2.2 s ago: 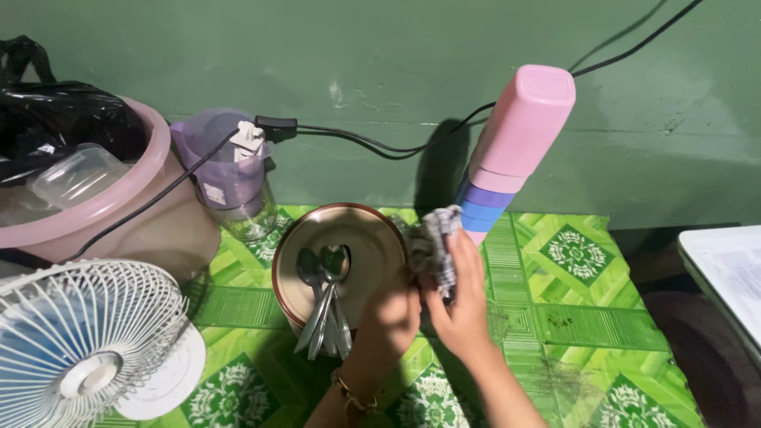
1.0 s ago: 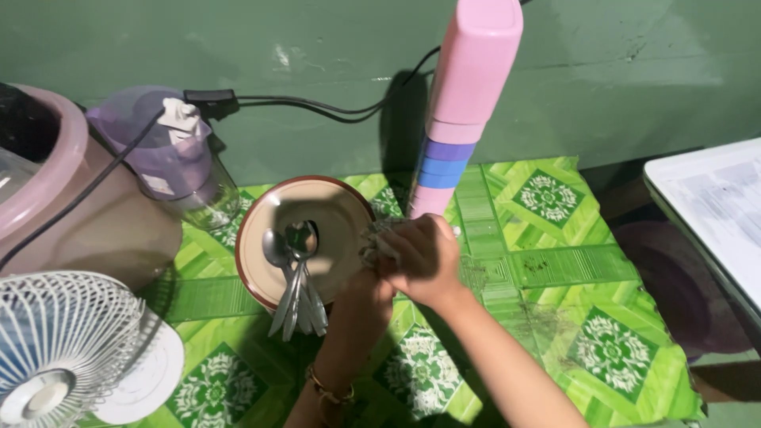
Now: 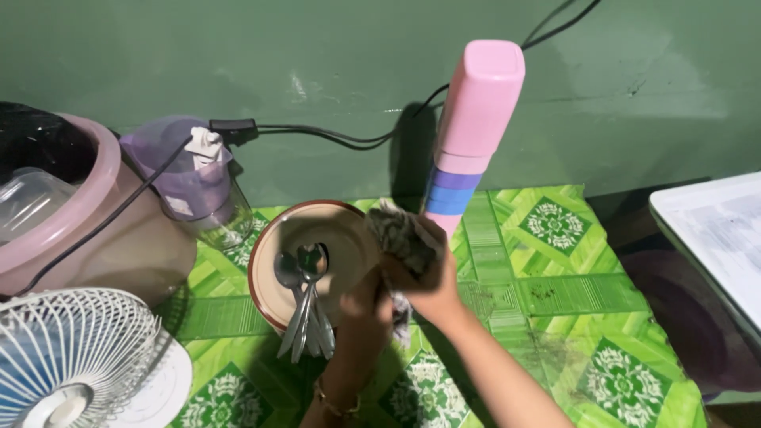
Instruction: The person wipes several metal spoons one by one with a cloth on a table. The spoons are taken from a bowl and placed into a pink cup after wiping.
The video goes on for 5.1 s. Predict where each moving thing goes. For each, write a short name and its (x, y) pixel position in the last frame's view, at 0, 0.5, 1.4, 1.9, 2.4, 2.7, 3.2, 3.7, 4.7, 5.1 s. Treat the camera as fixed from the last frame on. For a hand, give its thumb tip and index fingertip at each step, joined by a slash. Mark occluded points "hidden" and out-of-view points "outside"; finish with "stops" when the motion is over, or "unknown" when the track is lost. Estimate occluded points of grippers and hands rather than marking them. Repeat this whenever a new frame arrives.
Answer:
checkered cloth: (403, 247) (406, 245) (417, 278) (408, 279) (429, 257) (403, 282) (401, 256) (431, 306) (434, 276) (397, 288)
metal spoon: hidden hidden hidden hidden (380, 276) (387, 292) (400, 300) (411, 308) (397, 293) (392, 287)
left hand: (391, 291)/(397, 268) (384, 287)/(389, 263) (398, 302)/(406, 297) (390, 310)/(401, 294) (374, 286)/(372, 269) (388, 300)/(389, 285) (377, 313)/(376, 276) (405, 332)/(413, 302) (410, 301)/(413, 286) (388, 307)/(392, 292)
right hand: (389, 264)/(417, 217) (395, 256)/(413, 218) (415, 241)/(414, 235) (404, 270)/(409, 240) (442, 244)/(438, 223) (410, 258)/(400, 235) (372, 290)/(372, 258) (427, 253)/(425, 261) (462, 213)/(444, 216) (390, 283)/(398, 261)

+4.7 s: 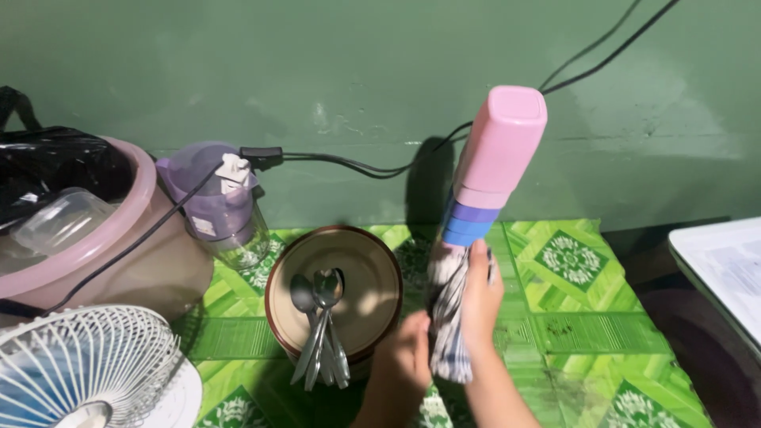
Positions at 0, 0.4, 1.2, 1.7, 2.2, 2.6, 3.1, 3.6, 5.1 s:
checkered cloth: (449, 309) (414, 320) (438, 289) (426, 323) (415, 328) (432, 365) (441, 309) (430, 324) (417, 307)
metal spoon: (412, 324) (406, 317) (401, 314) (397, 324) (392, 335) hidden hidden hidden hidden
left hand: (425, 334)/(428, 318) (402, 338)/(406, 323) (395, 347)/(407, 329) (409, 339)/(402, 321) (397, 341)/(396, 322) (402, 358)/(407, 338) (398, 333)/(403, 311) (406, 358)/(414, 338) (401, 355)/(398, 330)
right hand: (480, 249)/(461, 250) (407, 314)/(416, 293) (454, 277)/(453, 256) (416, 311)/(420, 277) (397, 300)/(394, 273) (404, 297)/(399, 314) (410, 323)/(465, 258) (424, 294)/(423, 292) (422, 301)/(414, 283)

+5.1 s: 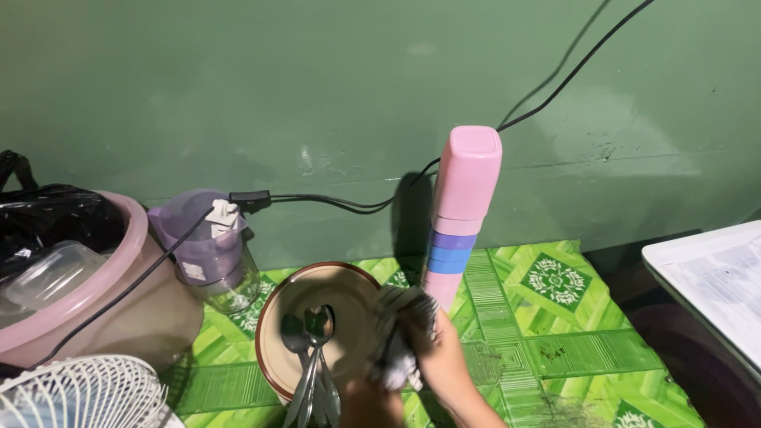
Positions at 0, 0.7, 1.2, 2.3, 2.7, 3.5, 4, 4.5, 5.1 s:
checkered cloth: (402, 331) (391, 330) (388, 335) (403, 305) (395, 331) (396, 324) (419, 308) (391, 341) (396, 306)
left hand: (392, 382)/(388, 357) (373, 387)/(364, 373) (392, 368)/(376, 344) (385, 373)/(390, 361) (390, 380)/(396, 376) (383, 373)/(387, 367) (399, 369)/(407, 357) (380, 375)/(378, 350) (374, 361)/(376, 340)
right hand: (406, 324)/(398, 308) (402, 328)/(404, 298) (397, 340)/(402, 315) (372, 348)/(373, 306) (392, 307)/(398, 314) (397, 302)/(398, 296) (414, 302)/(433, 288) (387, 337)/(404, 315) (399, 313)/(411, 290)

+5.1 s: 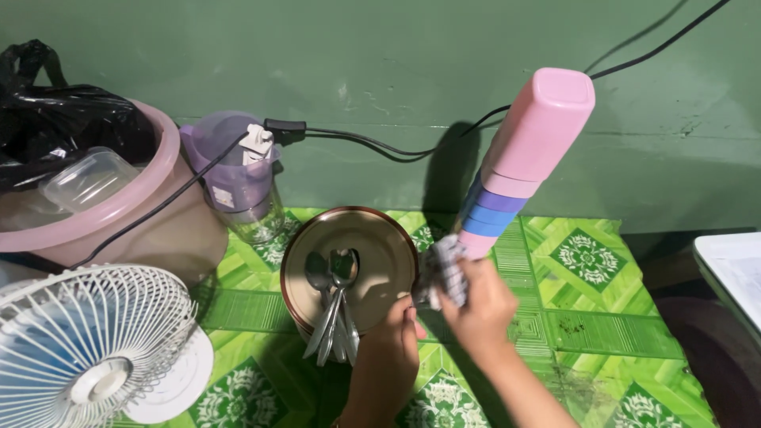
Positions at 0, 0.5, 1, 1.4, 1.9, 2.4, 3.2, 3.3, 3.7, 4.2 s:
checkered cloth: (442, 271) (428, 289) (445, 270) (488, 255) (451, 290) (446, 283) (445, 278) (448, 276) (511, 253) (428, 291)
metal spoon: (413, 309) (416, 306) (419, 302) (406, 295) (415, 341) (414, 318) (407, 313) (409, 311) (417, 302) hidden
left hand: (412, 322)/(415, 302) (416, 340)/(414, 322) (431, 325)/(437, 311) (396, 321)/(400, 292) (427, 337)/(434, 349) (425, 322)/(428, 321) (416, 316)/(415, 307) (417, 312)/(422, 312) (411, 327)/(417, 310) (409, 321)/(411, 309)
right hand: (443, 278)/(461, 257) (433, 301)/(439, 262) (460, 249)/(462, 253) (500, 240)/(511, 239) (438, 309)/(487, 255) (440, 295)/(456, 260) (437, 297)/(454, 250) (443, 294)/(460, 250) (521, 243)/(541, 229) (424, 303)/(423, 298)

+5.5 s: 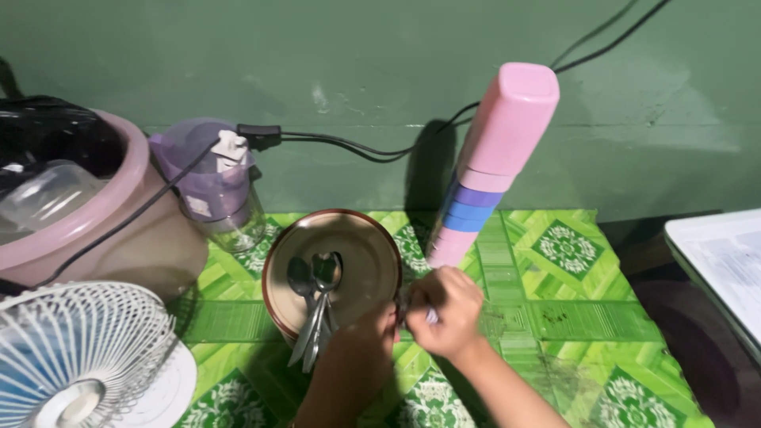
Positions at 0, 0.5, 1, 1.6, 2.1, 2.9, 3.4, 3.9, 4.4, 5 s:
checkered cloth: (413, 303) (408, 294) (407, 307) (436, 282) (409, 310) (412, 314) (413, 300) (417, 306) (410, 297) (427, 295)
metal spoon: hidden hidden hidden (411, 312) hidden hidden hidden hidden hidden (397, 339)
left hand: (394, 336)/(398, 317) (390, 337)/(391, 319) (387, 335)/(393, 308) (418, 335)/(423, 330) (397, 346)/(403, 334) (401, 347)/(402, 344) (401, 340)/(405, 329) (402, 354)/(402, 347) (396, 340)/(397, 340) (411, 338)/(420, 349)
right hand: (414, 298)/(412, 295) (420, 268)/(419, 280) (401, 307)/(402, 296) (464, 251)/(453, 258) (412, 295)/(415, 292) (418, 291)/(418, 299) (445, 273)/(435, 273) (444, 271)/(437, 283) (423, 298)/(421, 293) (465, 270)/(457, 262)

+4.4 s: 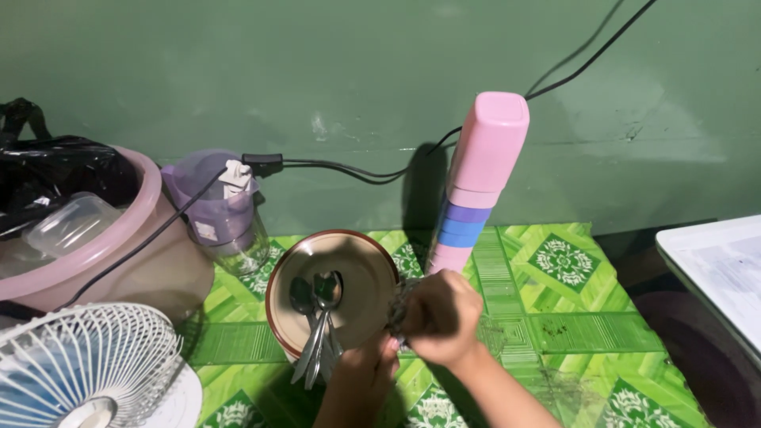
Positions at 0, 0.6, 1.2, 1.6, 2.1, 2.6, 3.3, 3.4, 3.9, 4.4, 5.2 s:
checkered cloth: (401, 309) (418, 307) (420, 333) (403, 318) (406, 334) (426, 348) (406, 347) (410, 355) (426, 314) (390, 325) (459, 282)
metal spoon: hidden (395, 353) hidden hidden hidden (393, 350) (407, 354) (409, 355) (418, 357) hidden hidden
left hand: (393, 353)/(394, 354) (408, 351)/(417, 362) (399, 371)/(398, 373) (390, 355)/(398, 358) (385, 361)/(387, 351) (411, 376)/(410, 366) (399, 381)/(408, 362) (405, 382)/(414, 372) (406, 358)/(424, 370) (394, 369)/(389, 341) (396, 369)/(396, 355)
right hand: (414, 310)/(411, 305) (454, 282)/(446, 273) (410, 315)/(415, 312) (417, 309)/(420, 297) (392, 323)/(395, 312) (403, 295)/(398, 314) (399, 344)/(396, 314) (409, 341)/(403, 327) (447, 265)/(432, 283) (387, 306)/(397, 291) (359, 331)/(392, 325)

